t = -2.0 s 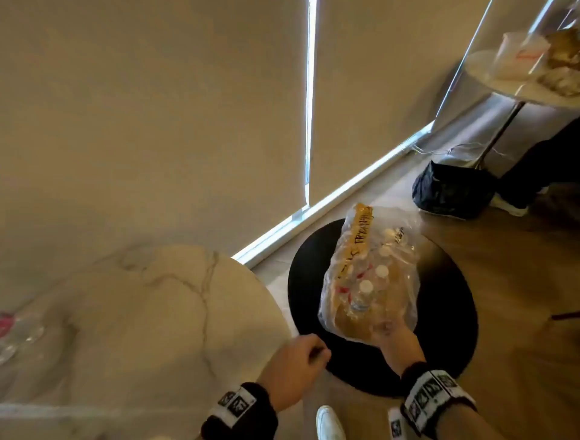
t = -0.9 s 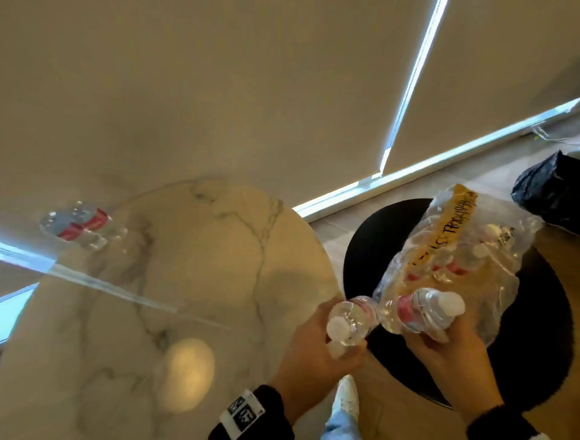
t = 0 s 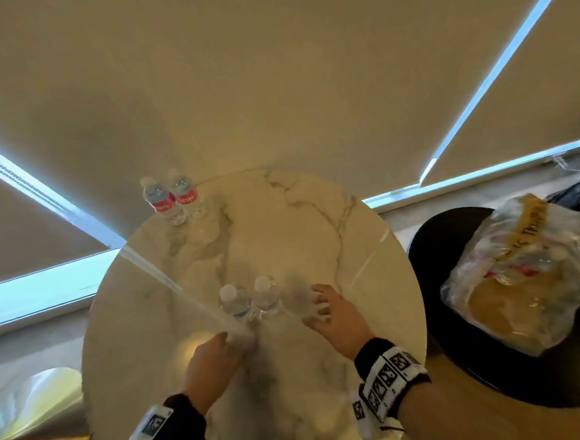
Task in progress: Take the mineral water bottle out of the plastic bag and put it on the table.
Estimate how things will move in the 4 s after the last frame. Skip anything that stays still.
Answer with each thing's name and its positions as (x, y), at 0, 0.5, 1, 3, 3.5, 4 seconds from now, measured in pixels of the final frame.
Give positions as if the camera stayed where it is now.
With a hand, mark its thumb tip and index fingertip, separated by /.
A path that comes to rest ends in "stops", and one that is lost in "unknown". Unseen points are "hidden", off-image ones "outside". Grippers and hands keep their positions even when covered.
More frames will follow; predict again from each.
small water bottle: hidden hidden (487, 270) hidden hidden (226, 334)
small water bottle: hidden hidden (528, 274) hidden hidden (261, 328)
small water bottle: hidden hidden hidden hidden (546, 267) (502, 302)
small water bottle: hidden hidden hidden hidden (543, 269) (536, 309)
left hand: (252, 346)/(237, 333) (502, 323)/(495, 322) (519, 276)/(507, 261) (534, 302)/(517, 287) (533, 279)/(528, 262) (494, 326)/(472, 293)
right hand: (302, 320)/(310, 288) (528, 293)/(527, 294) (532, 270)/(542, 263) unknown

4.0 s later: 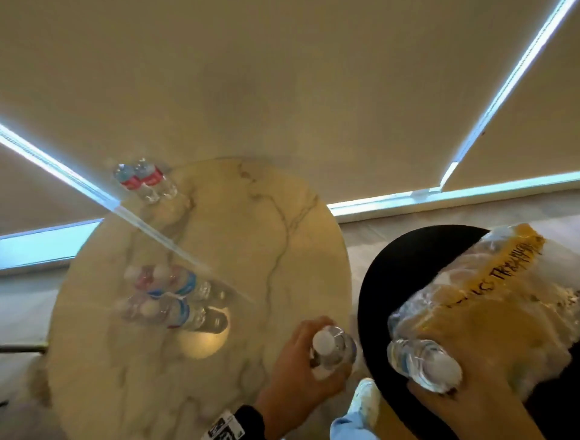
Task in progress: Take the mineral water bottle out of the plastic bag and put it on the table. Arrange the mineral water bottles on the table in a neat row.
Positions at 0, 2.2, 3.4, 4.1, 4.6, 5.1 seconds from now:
small water bottle: (154, 278) (154, 278) (154, 278) (154, 278) (146, 284) (171, 197)
small water bottle: (186, 284) (186, 284) (186, 284) (186, 284) (176, 279) (198, 191)
small water bottle: (332, 347) hidden (138, 346) stops
small water bottle: (423, 364) hidden (172, 340) stops
small water bottle: hidden hidden (227, 322) (204, 323) stops
small water bottle: hidden hidden (276, 323) (214, 324) (214, 324) hidden
left hand: (350, 369)/(338, 328) (511, 311)/(498, 305) (250, 329)/(226, 306) (145, 340)/(144, 295) (128, 284)/(144, 269) (161, 174)/(165, 171)
right hand: (403, 417)/(405, 370) (517, 290)/(522, 284) (263, 346)/(272, 316) (188, 339)/(220, 288) (142, 282)/(155, 265) (191, 171)/(181, 171)

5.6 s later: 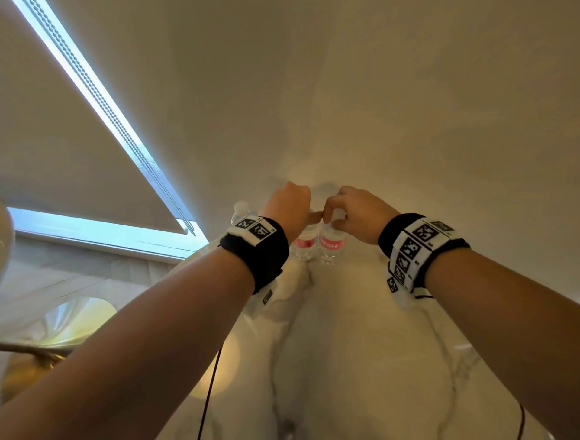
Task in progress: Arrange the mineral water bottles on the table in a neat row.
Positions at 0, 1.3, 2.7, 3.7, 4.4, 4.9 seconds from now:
small water bottle: (305, 240) (304, 227) stops
small water bottle: (333, 239) (332, 226) stops
small water bottle: hidden outside (242, 258) (241, 251) stops
small water bottle: hidden outside (269, 258) (271, 251) stops
small water bottle: outside outside hidden outside (302, 280) (301, 267)
small water bottle: outside outside hidden outside (331, 278) (330, 270)
left hand: (323, 213)/(299, 211) outside (246, 236)/(233, 230) outside (314, 274)/(315, 255) (307, 253)/(303, 240)
right hand: (334, 225)/(325, 220) outside (271, 249)/(255, 241) outside (340, 276)/(330, 262) (333, 261)/(326, 245)

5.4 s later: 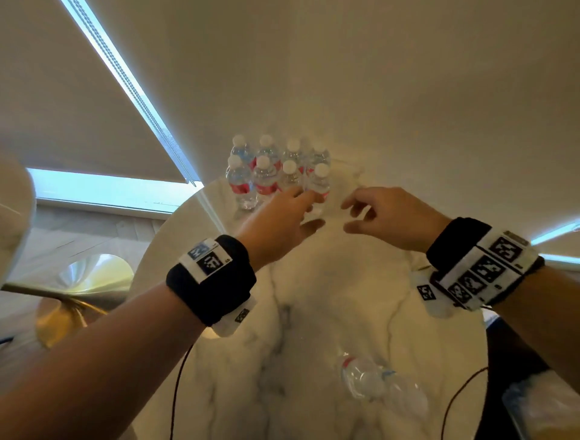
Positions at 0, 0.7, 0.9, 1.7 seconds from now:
small water bottle: (362, 375) (374, 354) (356, 270) (343, 201)
small water bottle: (403, 394) (419, 360) (390, 287) (345, 152)
left hand: (322, 223)/(321, 202) (383, 351)/(391, 330) (374, 263)/(377, 247) (349, 181)/(355, 160)
right hand: (342, 228)/(342, 210) (409, 371)/(398, 349) (400, 279)/(397, 264) (343, 151)/(340, 147)

